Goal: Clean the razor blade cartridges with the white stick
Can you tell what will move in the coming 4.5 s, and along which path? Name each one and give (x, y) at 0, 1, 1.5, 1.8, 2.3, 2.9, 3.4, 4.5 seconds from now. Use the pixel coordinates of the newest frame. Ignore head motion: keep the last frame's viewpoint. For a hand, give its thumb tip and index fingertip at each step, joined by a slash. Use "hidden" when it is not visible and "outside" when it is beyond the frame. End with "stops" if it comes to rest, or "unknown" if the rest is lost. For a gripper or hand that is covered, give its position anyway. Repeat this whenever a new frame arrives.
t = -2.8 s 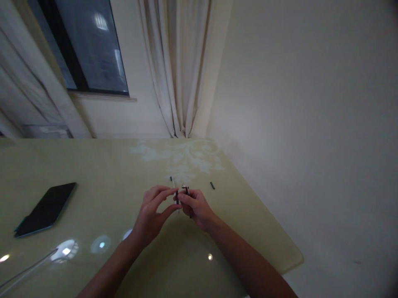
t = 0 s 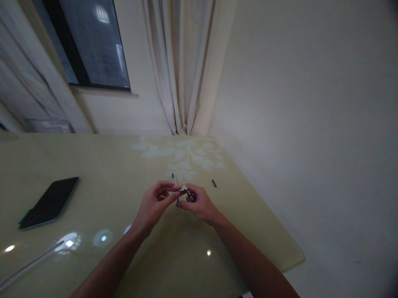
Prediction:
black and silver razor handle: (191, 198) (193, 198) (190, 203) (190, 203) (189, 204) (188, 206) (189, 204) (188, 193)
razor blade cartridge: (178, 194) (176, 190) (174, 188) (175, 190) (175, 193) (174, 198) (174, 195) (174, 187)
left hand: (181, 192)/(175, 187) (180, 194)/(178, 183) (175, 196)/(176, 184) (176, 200)/(178, 186) (177, 203)/(177, 188) (177, 207)/(176, 192) (175, 202)/(176, 188) (176, 192)/(176, 183)
right hand: (175, 204)/(173, 190) (186, 184)/(178, 190) (183, 189)/(180, 204) (183, 190)/(181, 206) (183, 193)/(180, 209) (181, 198)/(187, 212) (181, 196)/(184, 210) (178, 189)/(178, 198)

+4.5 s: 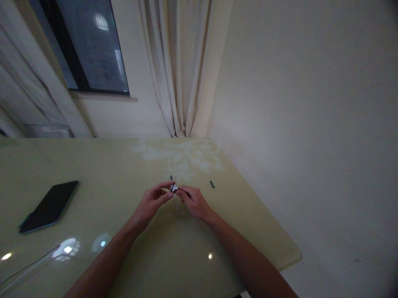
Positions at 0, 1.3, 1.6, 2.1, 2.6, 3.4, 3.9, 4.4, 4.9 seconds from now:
black and silver razor handle: (186, 194) (197, 179) (216, 173) (223, 186) hidden hidden (227, 187) stops
razor blade cartridge: (172, 188) (187, 172) (208, 166) (217, 173) hidden hidden (219, 175) stops
razor blade cartridge: (212, 185) (212, 185) (212, 185) (212, 185) (212, 185) (195, 184) (183, 190) stops
white stick-like toothbrush: (175, 196) (175, 196) (177, 190) (199, 186) (219, 179) (232, 178) (203, 187) stops
left hand: (174, 193)/(174, 184) (174, 191)/(170, 190) (178, 190)/(171, 196) (191, 183)/(187, 188) (215, 176)/(210, 180) (197, 189)/(194, 183) (184, 193)/(182, 184) (187, 194)/(184, 184) (183, 190)/(179, 191)
right hand: (176, 190)/(176, 199) (190, 177)/(187, 176) (210, 171)/(209, 171) (219, 179)/(219, 180) (215, 168)/(212, 175) (206, 171)/(206, 179) (185, 185)/(183, 194) (187, 186)/(188, 196) (188, 187)/(191, 193)

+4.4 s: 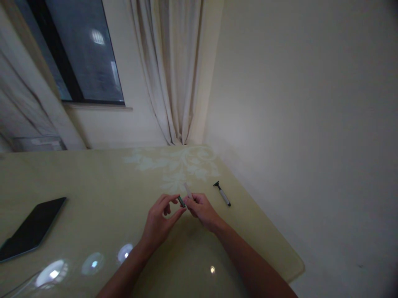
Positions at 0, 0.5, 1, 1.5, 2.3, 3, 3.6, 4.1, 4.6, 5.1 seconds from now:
razor blade cartridge: (181, 201) (180, 201) (182, 205) (181, 206) (174, 198) (174, 198) (174, 198) (174, 198) (176, 200) (174, 196)
white stick-like toothbrush: (193, 204) (195, 202) (197, 201) (194, 206) (190, 211) (194, 204) (194, 205) (193, 200) (192, 207) (194, 199)
left hand: (183, 206)/(180, 195) (178, 201)/(175, 202) (183, 211)/(185, 198) (184, 211)/(182, 199) (177, 202)/(175, 192) stops

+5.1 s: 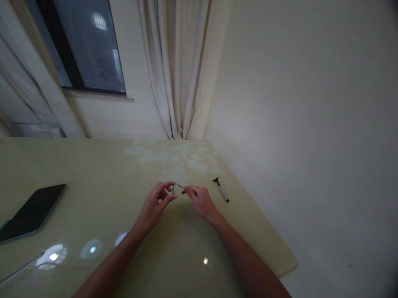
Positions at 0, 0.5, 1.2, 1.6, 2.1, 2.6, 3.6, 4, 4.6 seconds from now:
razor blade cartridge: (173, 190) (170, 188) (166, 185) (166, 183) (167, 185) (168, 186) (167, 185) (165, 183) (168, 187)
white stick-like toothbrush: (193, 194) (186, 197) (184, 194) (186, 195) (181, 199) (186, 192) (183, 197) (181, 196) (185, 193)
left hand: (175, 195)/(175, 185) (173, 191)/(172, 182) (169, 189)/(167, 180) (168, 188)/(165, 178) (169, 189)/(167, 180) (169, 190)/(168, 181) (169, 189)/(168, 180) (168, 188)/(165, 179) (170, 190)/(169, 180)
right hand: (183, 187)/(179, 196) (179, 187)/(175, 196) (178, 187)/(172, 198) (178, 189)/(171, 196) (177, 190)/(170, 198) (178, 188)/(174, 199) (177, 190)/(182, 202) stops

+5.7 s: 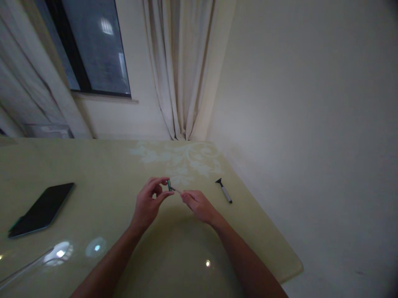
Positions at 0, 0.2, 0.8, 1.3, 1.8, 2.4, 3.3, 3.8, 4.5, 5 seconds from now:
white stick-like toothbrush: (186, 197) (185, 199) (187, 196) (192, 193) (192, 192) (192, 195) (189, 196) (186, 199) (193, 193) (191, 196)
right hand: (181, 192)/(189, 204) (182, 192)/(189, 204) (183, 189)/(189, 202) (184, 188)/(191, 201) (184, 188)/(190, 201) (188, 191)/(192, 206) (183, 192)/(180, 207) (181, 192)/(179, 207) (185, 189)/(184, 203) (184, 191)/(182, 205)

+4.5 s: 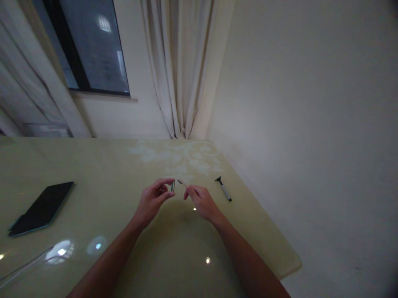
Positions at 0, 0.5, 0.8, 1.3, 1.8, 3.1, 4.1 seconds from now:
white stick-like toothbrush: (193, 191) (191, 193) (189, 194) (186, 199) stops
right hand: (185, 187)/(184, 201) (183, 189)/(182, 203) (183, 191)/(180, 204) (182, 193)/(177, 206) (182, 192)/(175, 207) (182, 188)/(176, 202) (181, 190)/(175, 205)

